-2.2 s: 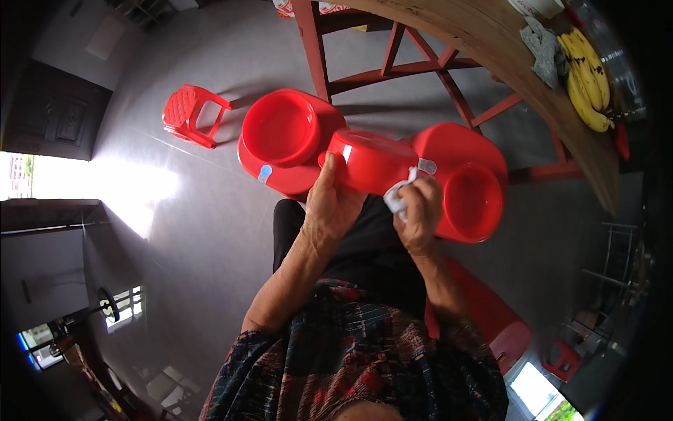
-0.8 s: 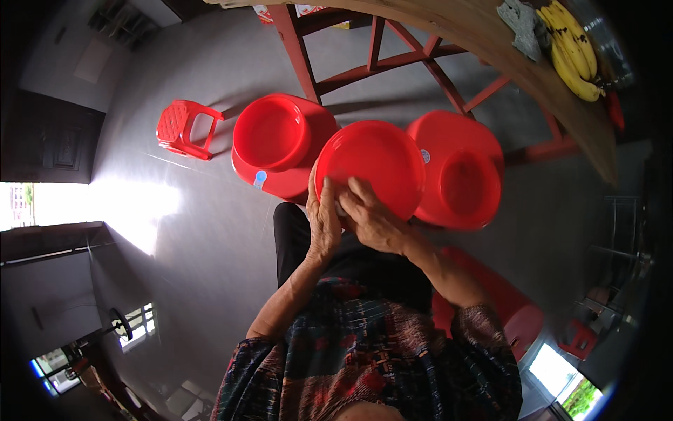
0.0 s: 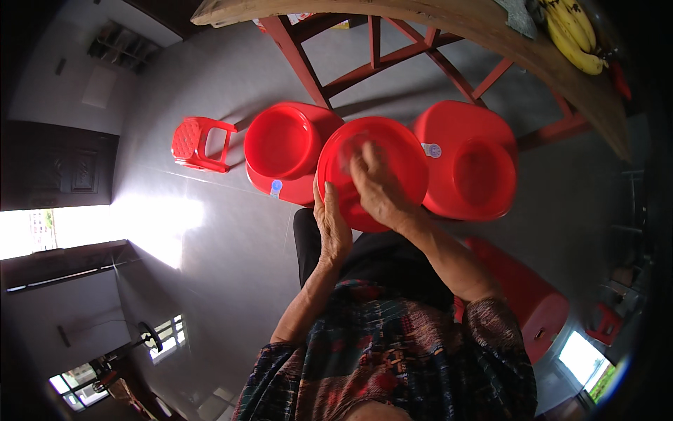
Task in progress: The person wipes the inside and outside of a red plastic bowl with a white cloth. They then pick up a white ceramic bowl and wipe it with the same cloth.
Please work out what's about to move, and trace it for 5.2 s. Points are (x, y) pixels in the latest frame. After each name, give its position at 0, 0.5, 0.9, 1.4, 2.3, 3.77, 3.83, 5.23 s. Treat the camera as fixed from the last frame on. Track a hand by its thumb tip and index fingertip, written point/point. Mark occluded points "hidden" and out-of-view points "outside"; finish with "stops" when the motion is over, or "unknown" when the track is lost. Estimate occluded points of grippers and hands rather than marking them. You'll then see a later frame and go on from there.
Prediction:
red plastic bowl: (372, 174) (365, 164) (386, 187) (374, 179) (369, 167) (263, 143) (266, 146) (281, 142)
red plastic bowl: (484, 176) (484, 176) (484, 176) (484, 176) (484, 176) (484, 176) (484, 176) (416, 170)
white cloth: (355, 154) (331, 201) (350, 150) (417, 145) (338, 192) (402, 238) (405, 239) (401, 220)
left hand: (325, 183)/(331, 168) (302, 180)/(328, 170) (320, 176)/(340, 168) (335, 181)/(328, 158) (311, 175)/(328, 167) (232, 164)/(237, 162) (236, 167)/(236, 165) (390, 179)/(369, 152)
right hand: (358, 181)/(353, 164) (346, 209)/(324, 201) (353, 186)/(349, 182) (409, 176)/(410, 175) (341, 204)/(332, 183) (412, 241)/(405, 229) (415, 240)/(409, 227) (396, 220)/(402, 212)

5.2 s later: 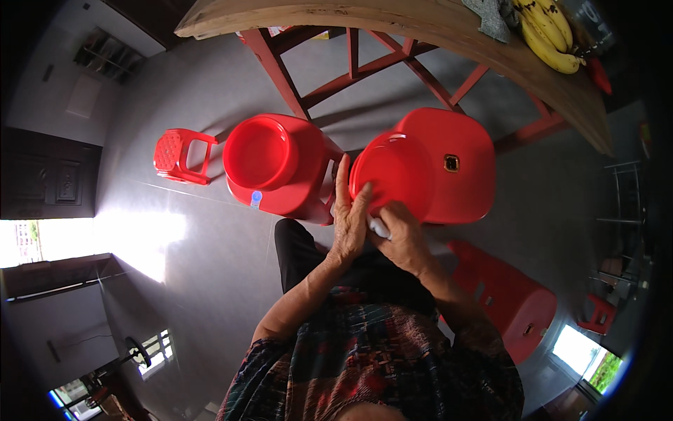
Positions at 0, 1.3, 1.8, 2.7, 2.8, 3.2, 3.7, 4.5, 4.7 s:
red plastic bowl: (392, 177) (368, 178) (353, 177) (351, 168) (345, 170) (351, 170) (338, 183) stops
white cloth: (379, 226) (344, 210) (344, 200) (327, 211) (324, 217) hidden hidden hidden (351, 213)
left hand: (366, 187)/(346, 161) (325, 185)/(323, 169) (309, 185)/(304, 166) (308, 180)/(301, 157) (300, 179)/(295, 156) (339, 186)/(299, 152) (308, 193)/(290, 167) (300, 186)/(292, 163) (310, 176)/(292, 149)
right hand: (374, 226)/(379, 218) (352, 217)/(340, 203) (353, 209)/(341, 193) (330, 223)/(323, 205) (328, 233)/(321, 214) (341, 228)/(335, 216) (362, 207)/(352, 191) (350, 237)/(340, 220) (360, 222)/(352, 211)

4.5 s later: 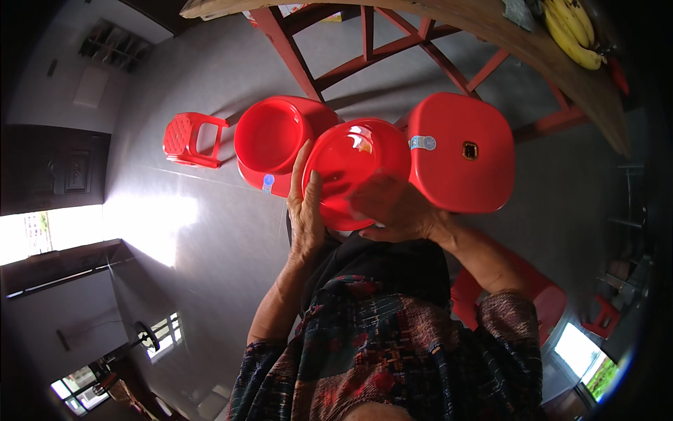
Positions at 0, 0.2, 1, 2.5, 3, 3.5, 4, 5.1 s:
red plastic bowl: (356, 173) (358, 172) (362, 181) (357, 172) (375, 174) (369, 168) (362, 161) (367, 152)
white cloth: hidden (366, 200) (386, 144) (340, 213) (342, 125) (378, 190) (338, 155) (359, 170)
left hand: (314, 171)/(306, 146) (325, 160)/(306, 131) (323, 177)/(323, 162) (303, 173)/(320, 161) (323, 164)/(329, 148) (328, 168)/(321, 149) (315, 173)/(314, 152) (372, 194)/(369, 179)
right hand: (365, 224)/(355, 207) (376, 209)/(367, 197) (386, 162)/(377, 154) (357, 219)/(331, 211) (348, 146)/(346, 138) (387, 191)/(385, 177) (336, 197)/(323, 175) (361, 193)/(362, 172)

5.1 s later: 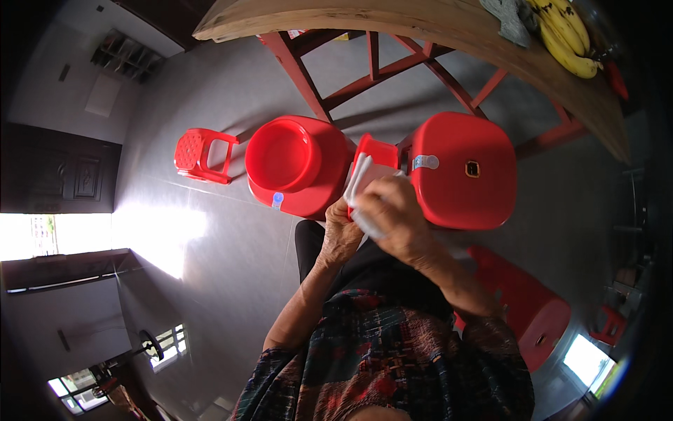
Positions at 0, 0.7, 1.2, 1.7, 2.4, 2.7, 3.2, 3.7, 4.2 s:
red plastic bowl: (373, 172) (363, 184) (380, 206) (376, 182) (362, 198) (360, 195) (363, 192) (374, 203) (376, 211)
white cloth: (365, 189) (371, 209) (390, 166) (348, 230) (363, 187) (369, 184) (353, 220) (383, 164) (394, 176)
left hand: (377, 212)/(375, 197) (373, 219)/(371, 209) (385, 244)/(382, 240) (381, 236)/(376, 215) (364, 226)/(358, 198) (355, 227)/(348, 190) (337, 205)/(345, 194) (356, 217)/(369, 213) (367, 232)/(374, 236)
right hand: (367, 211)/(367, 192) (367, 209)/(373, 199) (386, 175)/(380, 162) (352, 227)/(348, 215) (364, 203)/(360, 177) (374, 199)/(372, 176) (354, 237)/(355, 220) (382, 169)/(377, 155) (389, 186)/(383, 170)

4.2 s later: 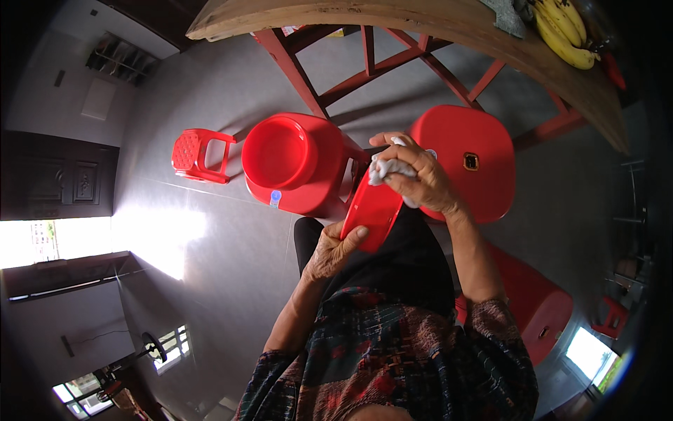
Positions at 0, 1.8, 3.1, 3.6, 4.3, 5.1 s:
red plastic bowl: (373, 207) (353, 191) (339, 171) (362, 195) (373, 208) (366, 200)
white cloth: (391, 172) (366, 157) (387, 185) (382, 152) (395, 168) (389, 158)
left hand: (365, 228)/(372, 232) (321, 210)/(343, 188) (292, 193)/(322, 166) (338, 227)/(349, 222) (365, 246)/(364, 236) (374, 253)/(366, 231)
right hand: (386, 181)/(379, 165) (363, 174)/(369, 148) (391, 188)/(392, 163) (381, 162)/(375, 143) (393, 174)/(386, 160) (388, 158)/(382, 148)

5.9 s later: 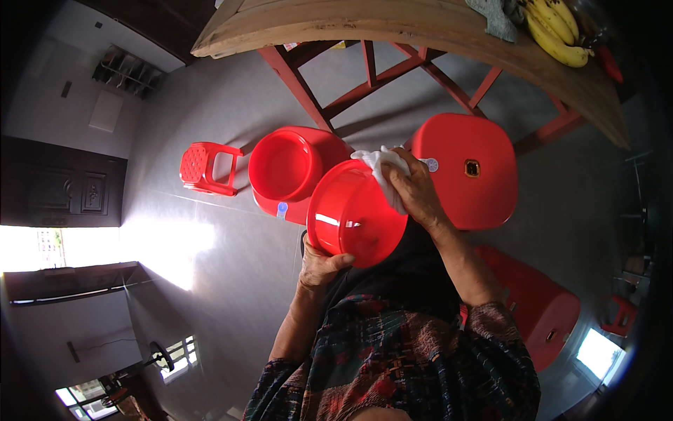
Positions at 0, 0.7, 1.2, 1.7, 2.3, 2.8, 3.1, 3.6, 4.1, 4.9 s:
red plastic bowl: (356, 213) (343, 202) (357, 198) (358, 196) (340, 199) (352, 199) (345, 209) (365, 229) (348, 193) (352, 223)
white cloth: (384, 171) (376, 181) (334, 226) (340, 221) (351, 207) (341, 223) (385, 180) (396, 187) (338, 231) (357, 196)
left hand: (354, 257)/(343, 214) (338, 234)/(336, 198) (306, 212)/(344, 203) (310, 209)/(350, 201) (306, 207)/(330, 193) (313, 216)/(339, 199) (317, 229)/(333, 205) (354, 260)/(357, 222) (366, 242)/(357, 225) (377, 255)/(367, 241)
right hand: (385, 171)/(379, 162) (377, 196)/(376, 167) (340, 249)/(328, 232) (346, 240)/(338, 226) (356, 222)/(348, 199) (356, 239)/(338, 218) (384, 186)/(378, 160) (392, 201)/(385, 174) (343, 237)/(329, 219) (356, 206)/(356, 184)

